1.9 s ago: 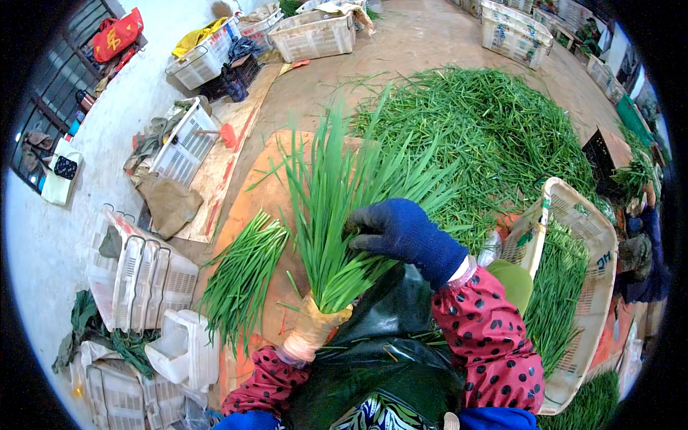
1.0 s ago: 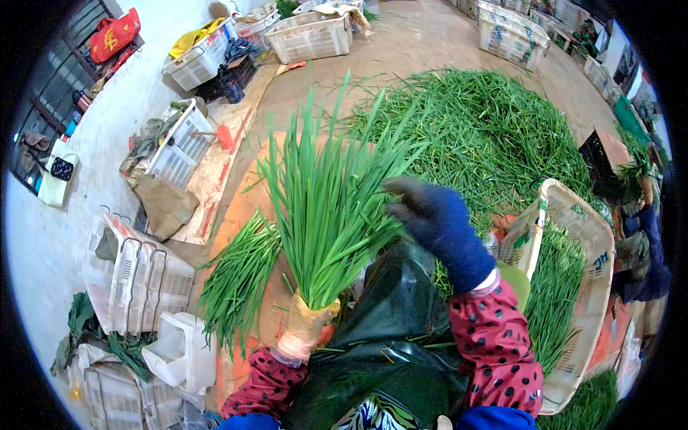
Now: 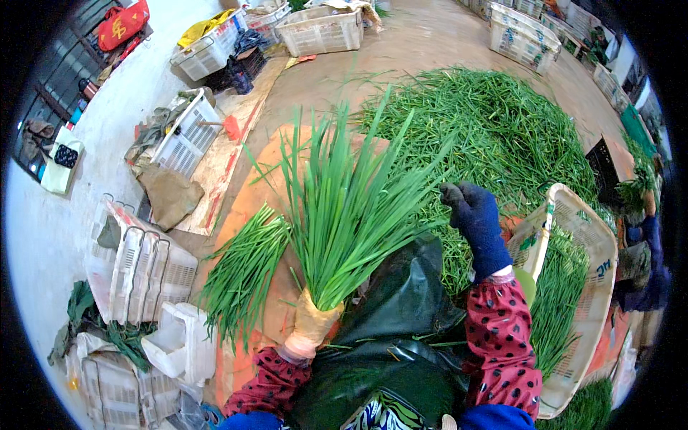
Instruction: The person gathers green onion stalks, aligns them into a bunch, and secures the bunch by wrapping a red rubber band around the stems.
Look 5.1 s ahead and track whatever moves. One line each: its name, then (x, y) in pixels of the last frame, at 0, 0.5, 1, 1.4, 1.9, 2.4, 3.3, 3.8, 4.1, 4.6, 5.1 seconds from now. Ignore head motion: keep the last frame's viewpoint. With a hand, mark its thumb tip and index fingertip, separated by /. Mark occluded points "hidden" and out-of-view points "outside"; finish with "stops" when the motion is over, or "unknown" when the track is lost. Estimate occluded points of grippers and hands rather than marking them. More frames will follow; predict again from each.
bunch of green onions: (339, 228) (342, 228) (341, 226) (351, 180) (268, 173) (224, 262) (301, 264) stops
left hand: (341, 299)/(336, 283) (345, 298)/(338, 277) (340, 291)/(335, 273) (361, 255)/(357, 231) (338, 274)/(317, 236) (262, 251)/(236, 219) (263, 261)/(247, 230) (285, 207)/(262, 174) (415, 221)/(411, 180) (436, 237)/(438, 213) (457, 254)/(461, 245)
right hand: (441, 191)/(444, 197) (366, 233)/(367, 219) (510, 184)/(504, 171) (364, 259)/(357, 236) (298, 246)/(296, 217) (260, 239)/(253, 229) (395, 230)/(410, 190) (515, 366)/(520, 367) (484, 357)/(496, 360) (470, 357)/(481, 360) (480, 360)/(476, 356)

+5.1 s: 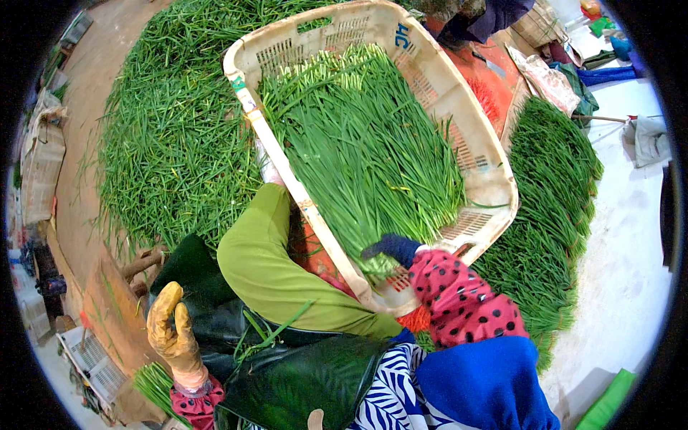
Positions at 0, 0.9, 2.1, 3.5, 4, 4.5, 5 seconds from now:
bunch of green onions: hidden hidden (336, 151) (356, 159) (368, 162) (368, 165) (381, 165)
left hand: (180, 305)/(174, 290) (385, 253)/(377, 262) (364, 180)/(377, 167) (385, 183)/(398, 180) (393, 187)/(404, 188) (394, 192)/(399, 194) (405, 192)/(410, 194)
right hand: (371, 255)/(366, 252) (372, 239)/(364, 231) (429, 217)/(442, 209) (423, 224)/(442, 206) (452, 208)/(453, 199) (429, 219)/(434, 214) (420, 221)/(428, 197)

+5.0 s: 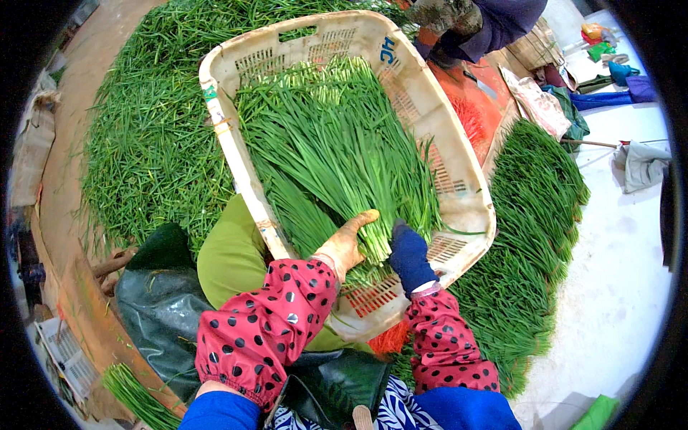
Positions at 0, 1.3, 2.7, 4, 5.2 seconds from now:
bunch of green onions: (349, 185) (344, 185) (52, 315) (36, 313) hidden
left hand: (372, 214)/(378, 217) (339, 206)/(366, 205) (66, 325)/(58, 310) unknown
right hand: (388, 244)/(398, 220) (363, 240)/(380, 214) (75, 341)/(48, 304) (136, 258)/(132, 238) (51, 285)/(45, 272)

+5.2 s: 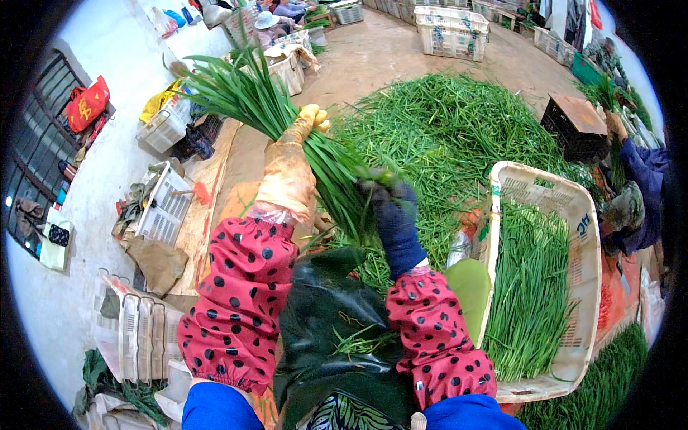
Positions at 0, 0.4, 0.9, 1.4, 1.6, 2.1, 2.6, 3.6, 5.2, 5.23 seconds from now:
bunch of green onions: (301, 140) (284, 161) (259, 160) (229, 166) (221, 168) (247, 162) (248, 189) (239, 234) (290, 260) (289, 261)
left hand: (317, 113)/(321, 111) (264, 115)/(272, 112) (240, 103)/(260, 99) (195, 110)/(217, 105) (191, 110)/(216, 104) (225, 105)/(250, 102) (209, 119)/(230, 126) (165, 178)/(177, 194) (241, 270)/(249, 268) (240, 270)/(249, 268)
right hand: (381, 184)/(383, 173) (413, 230)/(412, 229) (342, 237)/(346, 195) (353, 237)/(362, 195) (361, 246)/(359, 233) (350, 254)/(358, 251) (341, 253)/(316, 198) (340, 247)/(335, 245) (440, 266)/(428, 259) (438, 258)/(425, 250)

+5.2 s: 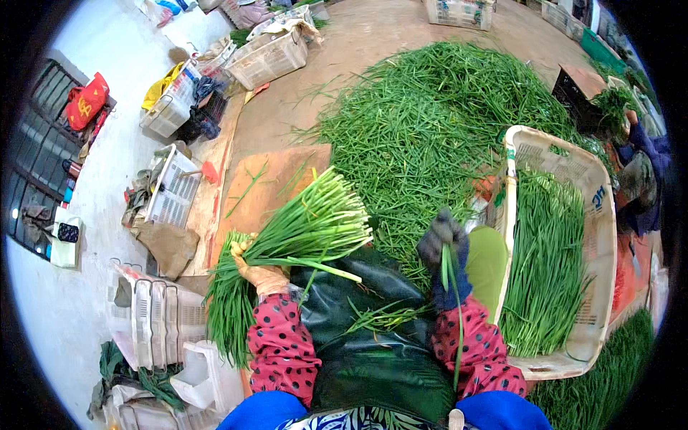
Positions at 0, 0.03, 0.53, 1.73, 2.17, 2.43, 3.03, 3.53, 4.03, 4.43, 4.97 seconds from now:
bunch of green onions: (285, 234) (284, 235) (290, 236) (301, 240) (295, 242) (296, 240) (294, 246) (297, 249) stops
left hand: (234, 250)/(243, 247) (234, 250)/(243, 247) (245, 241)/(251, 235) (247, 240)/(253, 237) (240, 246)/(249, 241) (241, 246)/(248, 244) (234, 247)/(239, 251) (233, 243)/(236, 242) (233, 247)/(238, 246) (241, 242)/(246, 247) (243, 243)/(249, 250)
right hand: (446, 229)/(432, 222) (443, 221)/(428, 212) (360, 261)/(360, 243) (397, 244)/(396, 238) (422, 220)/(414, 219) (469, 171)/(471, 158) (391, 241)/(394, 224) (402, 226)/(391, 224) (359, 242)/(364, 243) (347, 267)/(348, 266) (443, 212)/(435, 203)

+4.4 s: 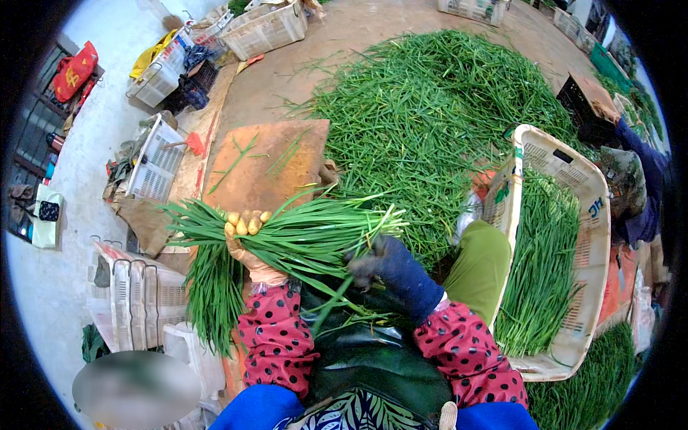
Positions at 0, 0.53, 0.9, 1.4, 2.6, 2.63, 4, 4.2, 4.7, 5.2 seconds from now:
bunch of green onions: (296, 236) (296, 237) (299, 236) (300, 240) (288, 231) (288, 229) (284, 231) (282, 234) stops
left hand: (229, 225)/(234, 230) (231, 225)/(237, 233) (231, 227)/(237, 228) (235, 225)/(240, 226) (229, 223)/(235, 221) (231, 222)/(236, 218) (230, 225)/(227, 209) (226, 227)/(228, 213) (229, 224)/(234, 216) (218, 230)/(222, 227)
right hand: (351, 259)/(350, 257) (461, 208)/(450, 197) (384, 233)/(385, 217) (379, 255)/(377, 233) (370, 239)/(381, 225) (358, 241)/(371, 226) (444, 193)/(452, 180) (368, 217)/(373, 214) (361, 209)/(359, 186) (464, 174)/(456, 164)

